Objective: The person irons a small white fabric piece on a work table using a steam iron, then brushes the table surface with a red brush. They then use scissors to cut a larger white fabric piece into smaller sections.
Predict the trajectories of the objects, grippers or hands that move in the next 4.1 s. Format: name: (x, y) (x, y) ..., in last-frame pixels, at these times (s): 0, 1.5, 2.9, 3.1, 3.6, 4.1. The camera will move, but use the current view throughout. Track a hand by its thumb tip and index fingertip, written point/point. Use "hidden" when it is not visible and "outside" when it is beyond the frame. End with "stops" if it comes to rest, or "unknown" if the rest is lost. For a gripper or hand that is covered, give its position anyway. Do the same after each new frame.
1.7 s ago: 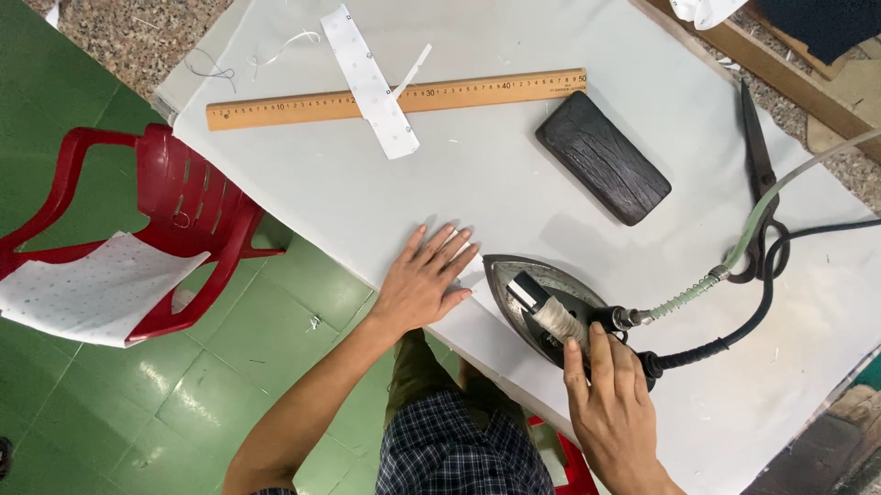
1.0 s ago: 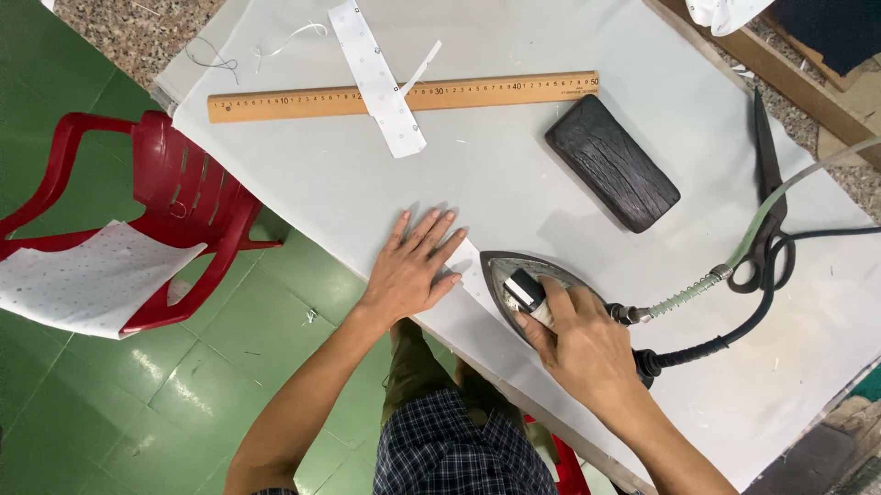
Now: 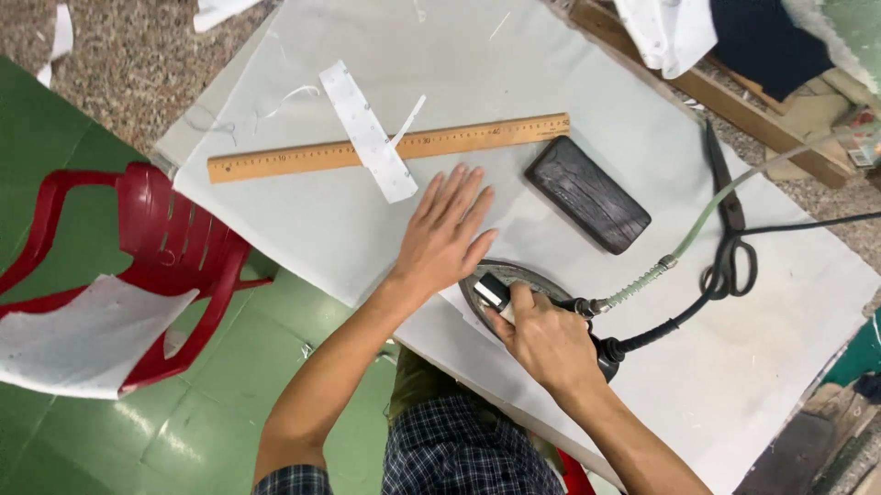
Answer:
steam iron: (530, 311) (566, 365) (650, 386) (649, 386) (645, 376) (551, 335)
black rectangular block: (588, 194) (443, 263) (520, 203) (520, 203) (514, 190) (424, 230)
small white dotted fabric strip: (456, 296) (456, 296) (423, 256) (492, 302) (461, 280) (461, 280)
left hand: (498, 229)/(494, 187) (426, 280)/(480, 252) (486, 315)/(487, 310) (561, 379)/(546, 341) (509, 212)/(537, 170) (440, 245)/(417, 207)
right hand: (495, 315)/(519, 294) (536, 365)/(558, 348) (644, 377)/(667, 367) (644, 377)/(665, 358) (698, 450)/(691, 390) (520, 347)/(536, 307)

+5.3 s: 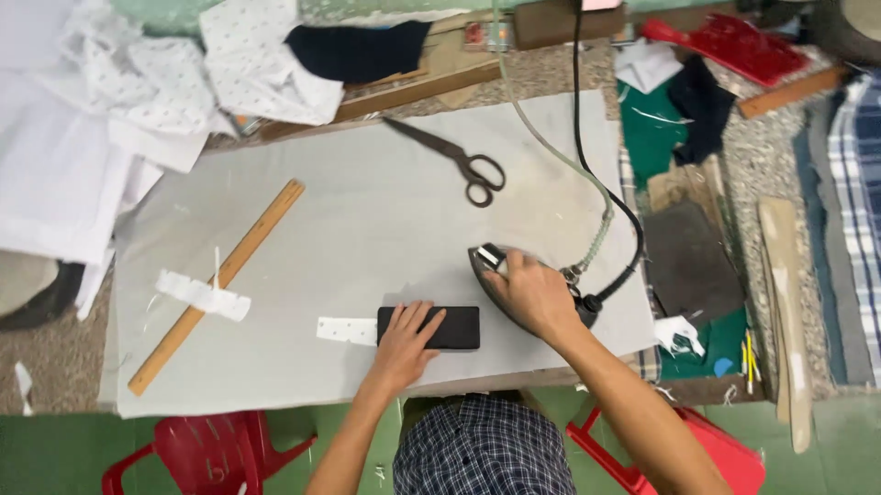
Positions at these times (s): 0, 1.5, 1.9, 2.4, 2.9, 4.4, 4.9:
steam iron: (523, 286) (529, 274) (529, 274) (527, 273) (525, 270) (454, 297) (406, 307)
black rectangular block: (429, 327) (441, 293) (354, 244) stops
small white dotted fabric strip: (361, 330) (361, 330) (388, 324) (382, 319) (371, 313) (339, 295) (318, 328)
small white dotted fabric strip: (204, 296) (204, 296) (204, 296) (204, 296) (204, 296) (305, 290) (254, 340)
left hand: (438, 349)/(445, 310) (436, 314)/(451, 284) (367, 327)/(368, 312) (406, 357)/(399, 335) (315, 335)/(317, 310) (306, 293)/(303, 290) (233, 343)/(247, 329)
right hand: (486, 276)/(514, 267) (514, 422)/(532, 420) (463, 374)/(466, 366) (531, 257)/(533, 231) (525, 242)/(541, 238) (461, 283)/(468, 270) (278, 334)/(280, 305)

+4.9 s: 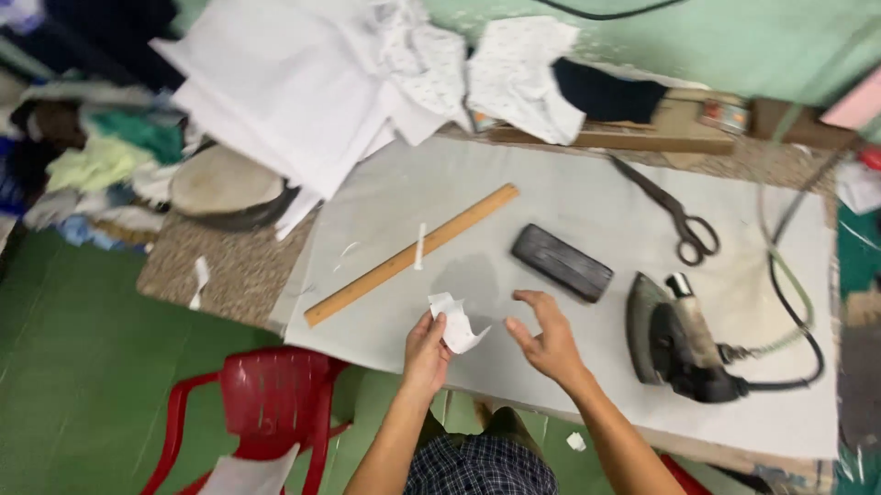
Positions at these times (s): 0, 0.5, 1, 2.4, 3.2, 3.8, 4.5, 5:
steam iron: (677, 337) hidden hidden (669, 326) (687, 331) (639, 187) (536, 180) (536, 180)
small white dotted fabric strip: (456, 325) (366, 399) (292, 403) stops
small white dotted fabric strip: (450, 316) (310, 419) hidden hidden hidden hidden hidden hidden
wooden ruler: (413, 254) (413, 254) (413, 254) (413, 254) (406, 187) stops
thin white fabric scrap: (420, 246) (420, 246) (420, 246) (420, 246) (413, 179) stops
left hand: (444, 313)/(446, 304) (296, 420)/(293, 412) (229, 466)/(224, 467) (491, 287)/(484, 259) (456, 206)/(436, 178) (590, 292)/(572, 255) (630, 297)/(626, 264) (697, 304)/(671, 274)
right hand: (508, 320)/(516, 293) (315, 436)/(321, 435) (275, 411)/(284, 383) (665, 295)/(691, 294) (689, 304)/(710, 307) (632, 166)/(629, 169) (737, 198)/(737, 191) (868, 179)/outside

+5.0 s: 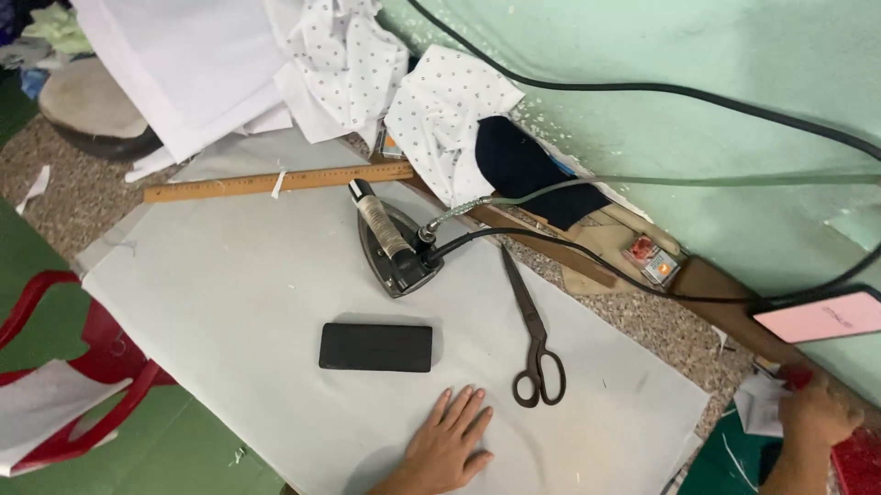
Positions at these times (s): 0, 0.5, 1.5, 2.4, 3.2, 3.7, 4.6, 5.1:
steam iron: (394, 243) (394, 243) (394, 243) (394, 243) (394, 243) (394, 243) (427, 265) outside
black rectangular block: (376, 346) (376, 346) (346, 340) (366, 360) (459, 377) stops
red hand brush: (847, 440) (835, 471) (517, 355) outside (50, 304) (96, 276) (256, 280) (328, 302)
left hand: (492, 457)/(492, 408) (416, 387)/(408, 350) (345, 366)/(349, 329) (355, 386)/(368, 353) outside outside (252, 322)/(238, 281) (316, 345)/(308, 292)
right hand: (792, 395)/(823, 379) outside (489, 407)/(520, 400) outside (137, 358)/(158, 338) (127, 354)/(152, 331) (430, 257)/(435, 255) outside

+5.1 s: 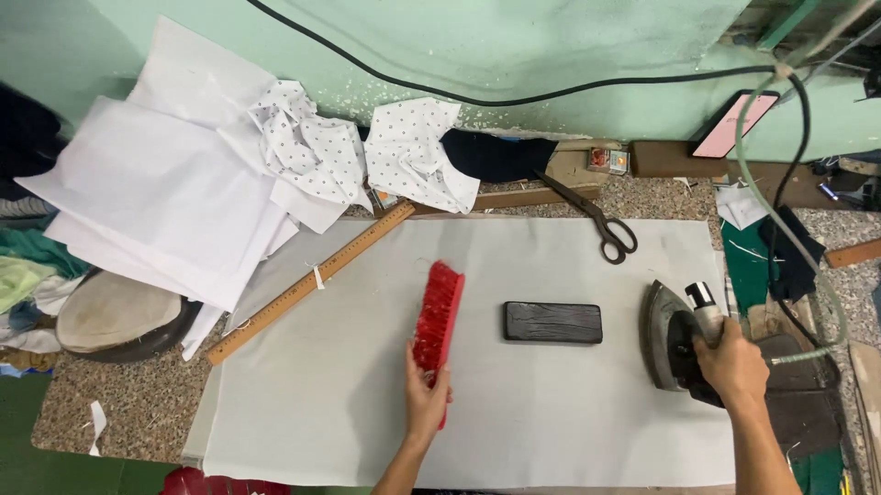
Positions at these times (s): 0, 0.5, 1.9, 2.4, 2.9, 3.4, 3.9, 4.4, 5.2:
steam iron: (691, 344) (681, 329) (681, 329) (681, 329) (681, 329) (681, 329) (677, 338) (787, 388) hidden
wooden ruler: (311, 282) (311, 282) (277, 305) outside (322, 335) (412, 325) (418, 327) (423, 301) (471, 260)
red hand brush: (436, 327) (543, 305) (501, 271) (404, 272) (522, 363) (667, 348) (790, 188) stops
left hand: (446, 367)/(407, 339) (567, 346)/(552, 315) (245, 345)/(253, 336) outside (298, 379)/(289, 349) (400, 358)/(394, 318) (454, 347)/(442, 314) (465, 318)/(452, 286) (451, 282)/(443, 251)
right hand: (697, 339)/(721, 329) (577, 387)/(578, 364) (445, 337)/(455, 319) (353, 372)/(352, 363) (497, 454)/(506, 437) (659, 423)/(643, 413) (686, 307)/(718, 299) (812, 366)/(838, 369) (503, 311)/(512, 284)

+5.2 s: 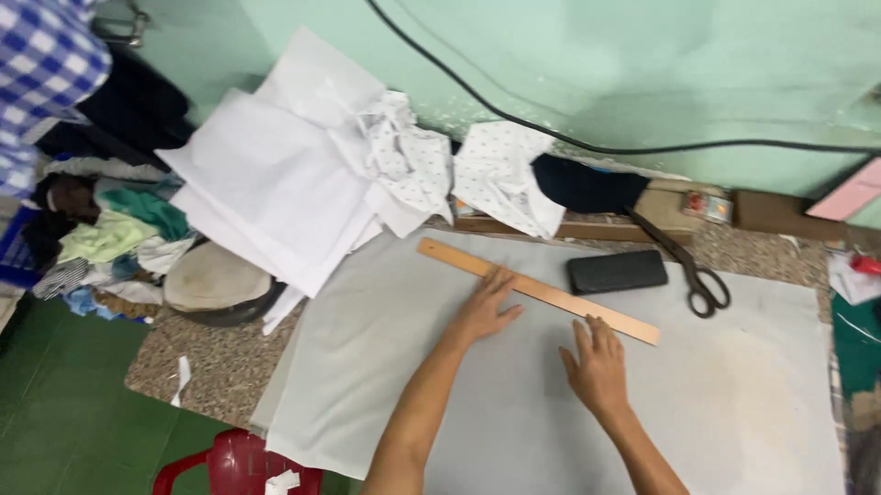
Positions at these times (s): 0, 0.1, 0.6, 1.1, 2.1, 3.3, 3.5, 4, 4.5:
large black scissors: (684, 261) (684, 261) (684, 261) (684, 261) (684, 261) (552, 451) (463, 479) (414, 439) outside
larger white fabric piece: (399, 213) (399, 213) (389, 201) (421, 221) (471, 327) (406, 314) stops
notched white fabric section: hidden hidden hidden hidden (547, 346) (514, 356) stops
left hand: (518, 310)/(513, 276) (501, 310)/(498, 280) (352, 339)/(342, 310) (355, 338)/(345, 309) (440, 362)/(437, 350) (426, 400)/(426, 367) (409, 389)/(413, 364) (394, 387)/(408, 362) (421, 386)/(423, 364)
right hand: (567, 349)/(581, 323) (515, 336)/(524, 311) (387, 222)/(410, 194) (459, 230)/(451, 241) (694, 333)/(700, 322) (542, 493)/(539, 472) outside (399, 471)/(397, 481) outside

